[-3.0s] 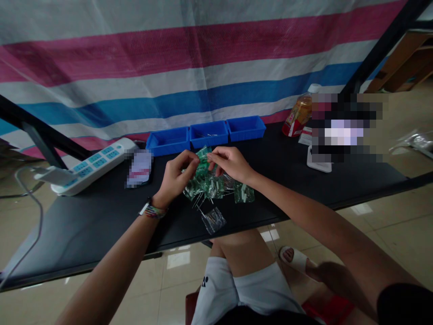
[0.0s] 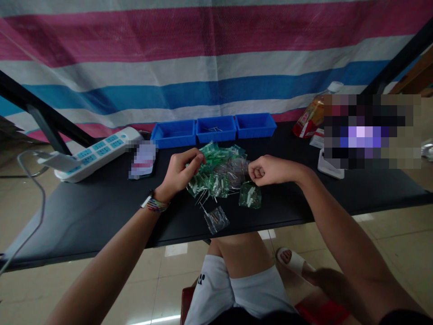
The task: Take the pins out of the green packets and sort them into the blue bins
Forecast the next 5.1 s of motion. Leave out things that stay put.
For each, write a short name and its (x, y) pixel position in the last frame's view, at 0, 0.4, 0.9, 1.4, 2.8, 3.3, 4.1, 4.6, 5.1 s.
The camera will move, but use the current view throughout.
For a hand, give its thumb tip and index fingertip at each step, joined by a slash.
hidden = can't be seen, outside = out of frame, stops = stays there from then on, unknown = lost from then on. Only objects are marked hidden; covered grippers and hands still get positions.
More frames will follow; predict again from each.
left hand: (203, 156)/(203, 167) (214, 166)/(211, 166) (219, 170)/(215, 171) (218, 168)/(214, 167) unknown
right hand: (258, 184)/(256, 183) (244, 171)/(246, 167) (231, 176)/(220, 166) (228, 174)/(220, 163) (231, 168)/(236, 155) (235, 155)/(243, 156) (239, 149)/(239, 152) (236, 155)/(240, 154) (227, 114)/(228, 118)

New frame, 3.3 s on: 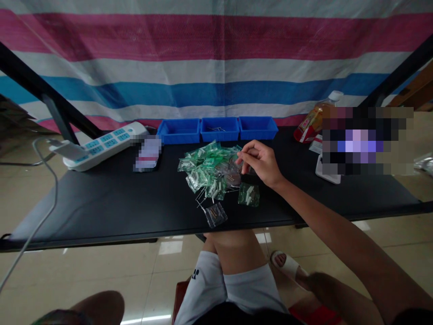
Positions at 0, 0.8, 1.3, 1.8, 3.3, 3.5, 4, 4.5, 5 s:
right hand: (237, 153)/(244, 155) (241, 148)/(241, 152) (238, 154)/(242, 154) (231, 115)/(232, 119) (228, 146)/(229, 146) (229, 146)/(231, 148) (230, 149)/(233, 148) stops

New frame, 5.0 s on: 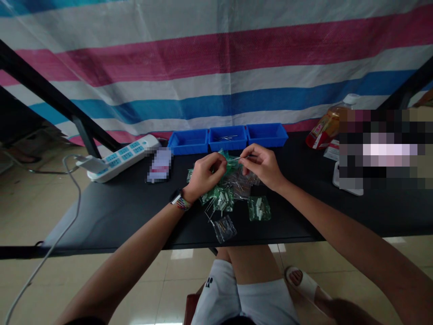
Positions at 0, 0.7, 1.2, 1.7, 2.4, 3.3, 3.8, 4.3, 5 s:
thin metal pin: (234, 158) (241, 132) (227, 137) stops
thin metal pin: hidden hidden hidden (219, 213) (216, 187) (227, 159) (233, 156) (236, 155) (231, 152)
right hand: (237, 160)/(243, 159) (243, 134)/(248, 135) (239, 180)/(242, 180) (226, 211)/(223, 213) (216, 190)/(217, 190) (226, 161)/(232, 160) (231, 159)/(235, 159) (232, 155)/(236, 158) (232, 150)/(236, 149)

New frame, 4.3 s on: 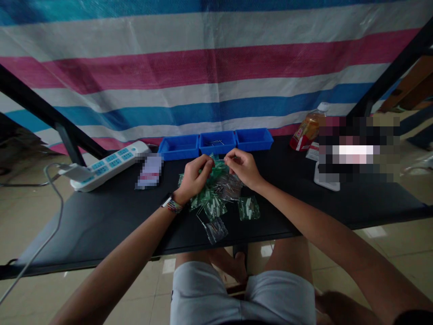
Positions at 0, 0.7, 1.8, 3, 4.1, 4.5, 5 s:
small clear plastic packet: hidden hidden (231, 167) (220, 159) (195, 142) hidden hidden
left hand: (213, 161)/(213, 169) (210, 160)/(210, 174) (213, 162)/(213, 172) (219, 161)/(216, 169) (190, 143)/(191, 149) (180, 144)/(182, 144) (202, 155)/(204, 158)
right hand: (221, 158)/(226, 162) (222, 154)/(225, 153) (235, 176)/(236, 174) (224, 163)/(226, 161) (233, 154)/(228, 150) (227, 166)/(230, 167) (242, 186)/(242, 177)

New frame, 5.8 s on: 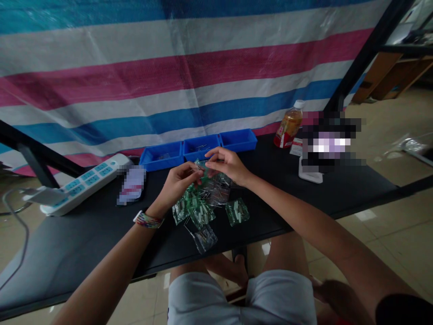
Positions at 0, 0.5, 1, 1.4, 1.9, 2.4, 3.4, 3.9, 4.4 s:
small clear plastic packet: (202, 166) (200, 167) (199, 168) (179, 151) hidden hidden hidden hidden hidden
small clear plastic packet: hidden hidden hidden hidden hidden (221, 170) (200, 168) (199, 168) (203, 165)
left hand: (204, 174)/(201, 175) (204, 174)/(196, 181) (199, 169)/(200, 174) (175, 156)/(170, 154) (169, 158)/(164, 155) (179, 163)/(176, 159) (200, 170)/(196, 176) (197, 167)/(197, 184) (200, 169)/(199, 171)
right hand: (204, 167)/(207, 159) (205, 170)/(202, 165) (207, 168)/(205, 168) (216, 163)/(209, 155) (221, 172)/(222, 170) (223, 175)/(220, 169) (204, 169)/(206, 165) (204, 167)/(207, 165) (208, 169)/(204, 166)

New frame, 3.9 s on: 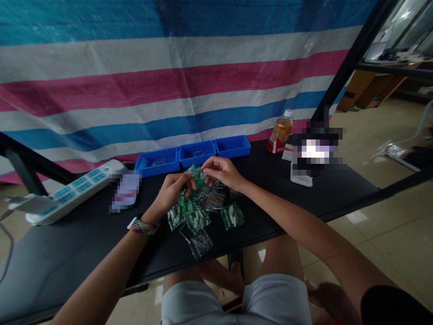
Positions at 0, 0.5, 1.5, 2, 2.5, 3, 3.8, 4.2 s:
small clear plastic packet: (195, 173) (199, 171) (197, 172) (160, 156) hidden hidden hidden hidden
small green plastic packet: hidden hidden hidden hidden hidden (207, 178) (199, 171) (197, 172)
left hand: (193, 172)/(193, 190) (196, 175)/(195, 176) (193, 174)/(193, 176) (158, 160)/(158, 162) (155, 163)/(156, 159) (159, 165)/(158, 161) (198, 177)/(195, 173) (191, 170)/(187, 186)
right hand: (200, 173)/(203, 171) (204, 174)/(199, 172) (204, 173)/(199, 170) (213, 172)/(210, 168) (209, 177)/(204, 177) (207, 176)/(205, 179) (204, 166)/(204, 160) (202, 169)/(204, 166)

